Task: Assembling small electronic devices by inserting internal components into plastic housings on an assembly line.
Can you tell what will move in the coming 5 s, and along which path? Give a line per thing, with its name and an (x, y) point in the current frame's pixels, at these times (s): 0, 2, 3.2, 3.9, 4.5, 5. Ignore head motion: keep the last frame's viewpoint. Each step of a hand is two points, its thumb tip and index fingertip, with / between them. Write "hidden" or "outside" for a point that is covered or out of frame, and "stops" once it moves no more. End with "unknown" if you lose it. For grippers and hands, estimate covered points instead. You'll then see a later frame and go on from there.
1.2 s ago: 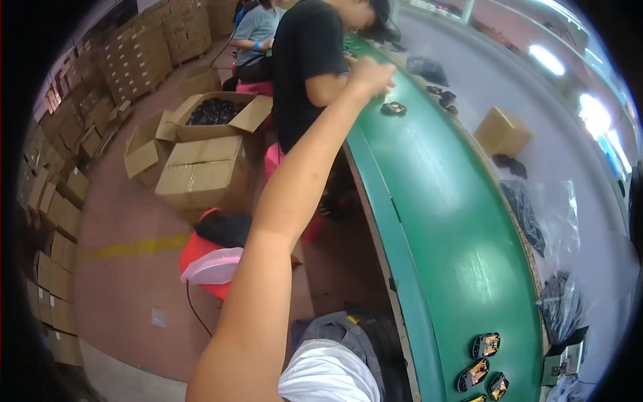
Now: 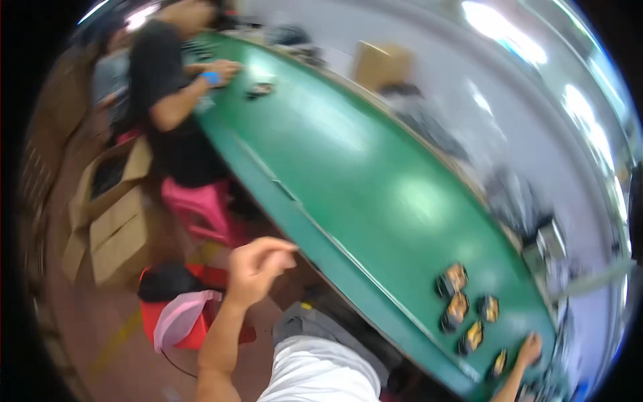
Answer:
black mouse base with orange circuit board: (454, 312) (454, 312) (454, 312) (427, 261) (409, 241) (402, 245)
black mouse base with orange circuit board: (452, 279) (452, 279) (452, 279) (396, 239) (420, 206) (418, 204)
black mouse base with yellow circuit board: (488, 309) (488, 309) (488, 309) (454, 251) (405, 186) (392, 190)
bunch of black scroll wheels: hidden (469, 250) hidden hidden (431, 250) (430, 247)
left hand: (281, 255)/(290, 247) (242, 120)/(242, 123) (421, 257)/(440, 228) (368, 251)/(393, 230) (381, 228)/(401, 222) (358, 271)/(383, 263)
right hand: (532, 334)/(530, 339) (465, 241)/(466, 241) (446, 231)/(445, 221) (400, 266)/(418, 258) (440, 222)/(427, 227) (423, 240)/(427, 239)

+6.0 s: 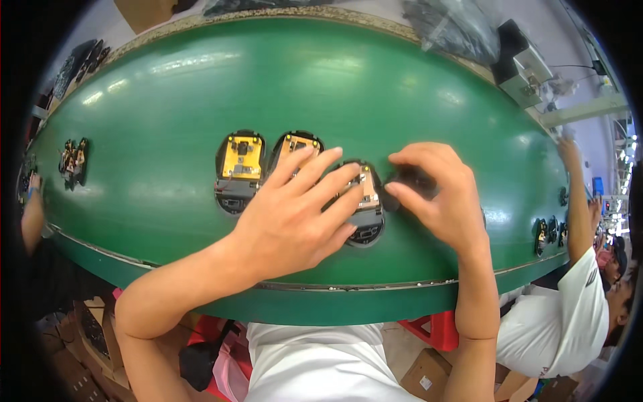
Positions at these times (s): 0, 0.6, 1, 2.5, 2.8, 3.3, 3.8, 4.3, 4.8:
black mouse base with orange circuit board: (360, 203) (362, 216) (366, 218) (368, 245) (359, 245) (366, 244) (363, 226) (368, 225) (369, 246)
bunch of black scroll wheels: (410, 187) hidden hidden hidden hidden (454, 203) stops
black scroll wheel: hidden (370, 188) (364, 190) hidden (360, 214) (360, 201) (360, 187) (373, 190) (372, 206)
left hand: (338, 227)/(357, 192) (345, 200)/(344, 188) (350, 202)/(350, 188) (356, 217)/(352, 212) (346, 222)/(344, 217) (353, 223)/(357, 212) (322, 219)/(353, 203) (370, 204)/(385, 173) (365, 232)/(388, 213)
right hand: (394, 185)/(401, 163) (386, 194)/(379, 176) (378, 195)/(374, 187) (378, 223)/(382, 214) (369, 229)/(373, 215) (370, 219)/(374, 211) (449, 189)/(453, 173) (457, 191)/(461, 173) (456, 194)/(458, 178)

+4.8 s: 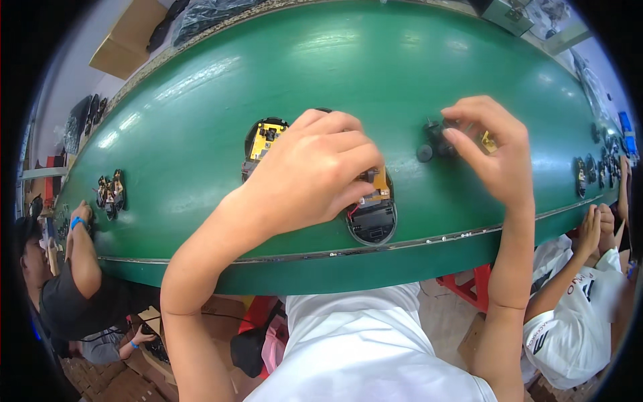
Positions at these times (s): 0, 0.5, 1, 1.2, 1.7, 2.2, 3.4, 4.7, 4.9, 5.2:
black mouse base with orange circuit board: (371, 204) (373, 204) (379, 206) (383, 202) (388, 204) (390, 201) (412, 200) (425, 206) stops
black scroll wheel: (365, 163) (365, 179) (375, 180) (378, 180) (386, 180) (377, 182) (409, 179) (424, 178) stops
left hand: (360, 190)/(376, 167) (361, 197)/(362, 174) (352, 215)/(377, 194) (356, 237)/(381, 211) (359, 250)/(386, 227) (348, 246)/(373, 223) (367, 245)/(406, 227) (330, 302)/(343, 284) (310, 259)/(319, 240) (344, 150)/(357, 118)
right hand: (451, 133)/(449, 115) (451, 134)/(448, 114) (424, 210)/(404, 196) (427, 220)/(403, 204) (430, 220)/(411, 204) (428, 225)/(406, 208) (466, 206)/(462, 186) (474, 193)/(474, 183) (466, 188)/(467, 169) (425, 154)/(421, 127)

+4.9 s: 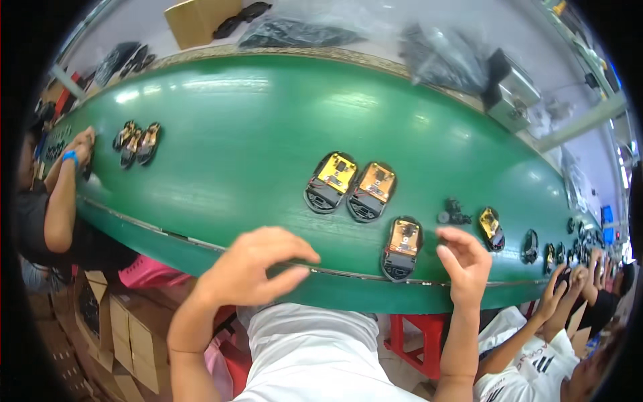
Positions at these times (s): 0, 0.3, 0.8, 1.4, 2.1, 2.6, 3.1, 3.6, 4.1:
black mouse base with orange circuit board: (371, 191) (371, 191) (377, 199) (378, 205) (385, 206) (388, 207) (386, 208) (388, 212) (392, 211)
black scroll wheel: hidden (419, 199) (386, 177) (387, 185) (390, 184) (395, 184) (396, 184) (398, 188) hidden
left hand: (299, 274)/(312, 259) (354, 191)/(373, 169) (366, 189)/(375, 172) (376, 190)/(380, 180) (375, 189)/(377, 182) (380, 187)/(380, 179) (388, 185)/(390, 176) stops
right hand: (441, 248)/(445, 232) (416, 211)/(419, 190) (388, 186)/(389, 167) (393, 197)/(398, 182) (394, 195)/(396, 184) (400, 193)/(403, 179) (403, 191)/(405, 181) (408, 196)/(411, 181) (406, 189)/(410, 181)

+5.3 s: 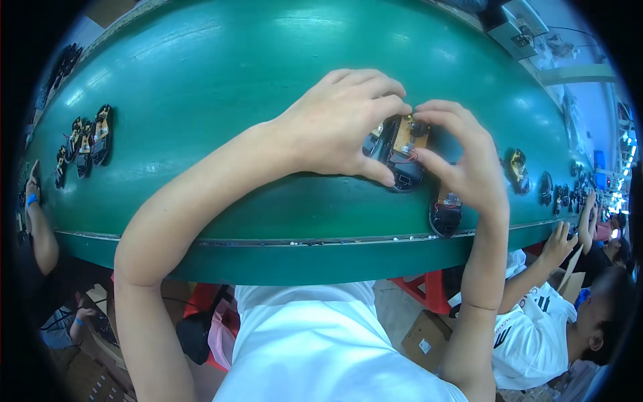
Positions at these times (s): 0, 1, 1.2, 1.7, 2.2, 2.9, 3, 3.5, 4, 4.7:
black mouse base with orange circuit board: (407, 153) (486, 125) stops
black mouse base with yellow circuit board: (376, 143) (370, 137) (363, 137) (303, 145) (301, 125) (318, 161) (321, 163) (320, 167) (306, 168) (332, 170)
bunch of black scroll wheels: (488, 160) (488, 160) (486, 163) (480, 175) (416, 136) (373, 123) (378, 130) hidden hidden hidden
black scroll wheel: (418, 129) (434, 132) (434, 132) hidden hidden hidden hidden hidden hidden hidden
black scroll wheel: hidden hidden hidden hidden hidden hidden hidden hidden (301, 126) (373, 114)
left hand: (380, 180)/(406, 109) (369, 165)/(396, 92) (339, 166)/(364, 102) (295, 174)/(296, 111) (302, 156)/(307, 93) (310, 186)/(321, 126) (314, 184)/(323, 126) (314, 163)/(318, 132) (312, 144)/(291, 130) (321, 158)/(351, 144)
right hand: (416, 153)/(423, 121) (478, 160)/(502, 134) (486, 141)/(494, 131) (495, 140)/(471, 159) (402, 129)/(408, 122) (358, 126)/(354, 103) (364, 130)/(360, 106) (358, 146)/(348, 128) (333, 129)/(323, 100) (379, 129)/(382, 99)

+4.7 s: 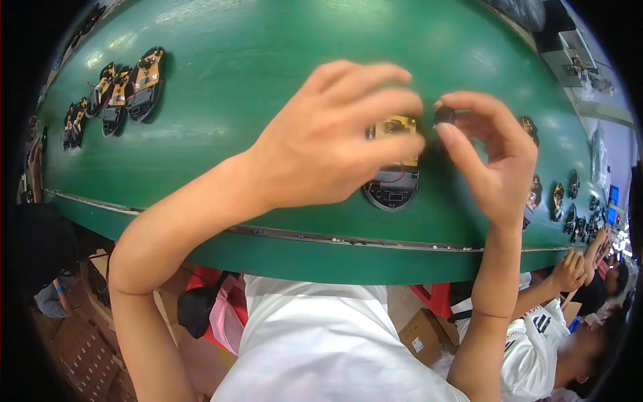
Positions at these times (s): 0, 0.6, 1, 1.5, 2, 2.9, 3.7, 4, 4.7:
black mouse base with yellow circuit board: (392, 163) (393, 170) (392, 171) (392, 178) (406, 184) (408, 120) stops
black mouse base with orange circuit board: (147, 83) (147, 83) (147, 83) (147, 83) (147, 83) (147, 83) (330, 160) (336, 161) (348, 181)
black scroll wheel: (444, 117) (428, 125) (410, 140) (410, 144) (420, 148) (415, 93) (415, 93) hidden hidden
left hand: (375, 147)/(409, 139) (353, 154)/(400, 147) (382, 150)/(395, 124) (390, 146)/(401, 129) (397, 151)/(404, 140) (345, 88)/(357, 59) (296, 143)/(314, 96) (309, 149)/(303, 105) (323, 145)/(318, 131)
right hand: (438, 129)/(444, 100) (428, 138)/(435, 111) (417, 153)/(427, 135) (428, 156)/(431, 136) (430, 161)/(435, 141) (460, 169)/(465, 151) (493, 150)/(492, 119) (354, 137)/(339, 107) (354, 155)/(352, 130)

